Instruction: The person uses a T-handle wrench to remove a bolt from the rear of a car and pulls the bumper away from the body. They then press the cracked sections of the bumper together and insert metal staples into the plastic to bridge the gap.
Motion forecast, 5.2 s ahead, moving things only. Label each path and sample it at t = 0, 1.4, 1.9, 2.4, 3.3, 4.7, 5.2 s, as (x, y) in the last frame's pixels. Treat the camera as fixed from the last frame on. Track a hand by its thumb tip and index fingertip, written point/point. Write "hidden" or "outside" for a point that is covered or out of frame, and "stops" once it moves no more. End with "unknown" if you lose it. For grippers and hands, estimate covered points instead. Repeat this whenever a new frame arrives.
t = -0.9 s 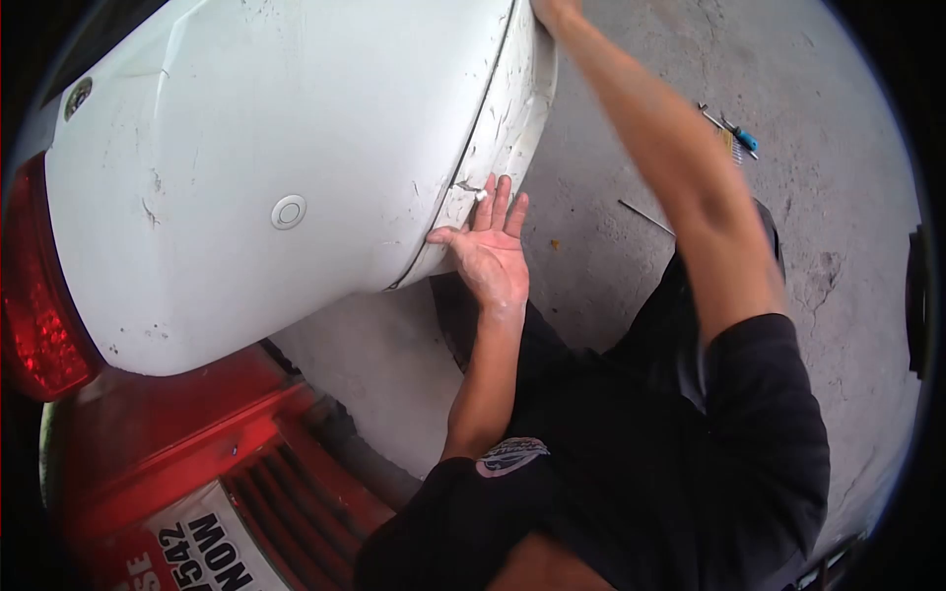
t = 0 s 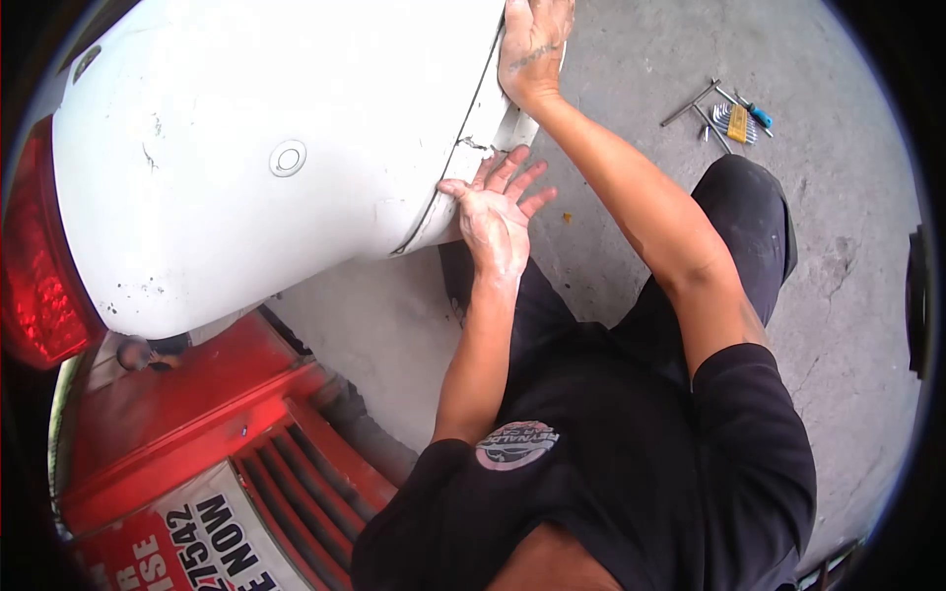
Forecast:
cracked white bumper skirt: (488, 118) (490, 138) (492, 138) (494, 132) (504, 117) (519, 54) (528, 37)
left hand: (433, 184)/(496, 151) (408, 239)/(437, 229) (405, 235)/(446, 192) (426, 202)/(470, 167) (435, 189)/(501, 185) (430, 229)/(441, 228) (435, 223)/(449, 221)
right hand: (516, 4)/outside (503, 35)/outside (501, 44)/(532, 2) (495, 50)/(526, 6) (477, 174)/(501, 99) (464, 187)/(492, 106) (470, 186)/(500, 101)

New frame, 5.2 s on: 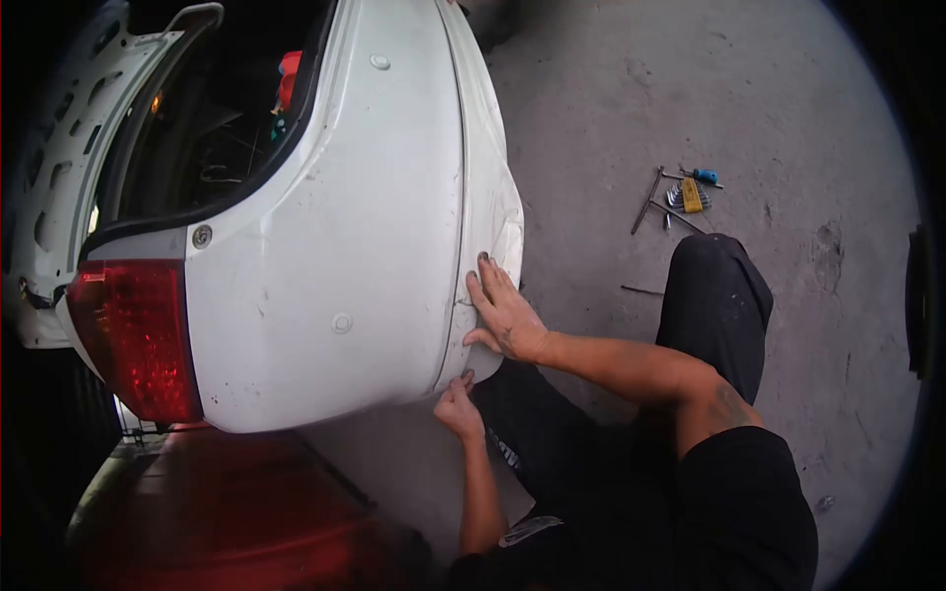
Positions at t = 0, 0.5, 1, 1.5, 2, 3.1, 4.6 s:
cracked white bumper skirt: (486, 214) (482, 265) (484, 267) (488, 220) (487, 204) (487, 215) (486, 196)

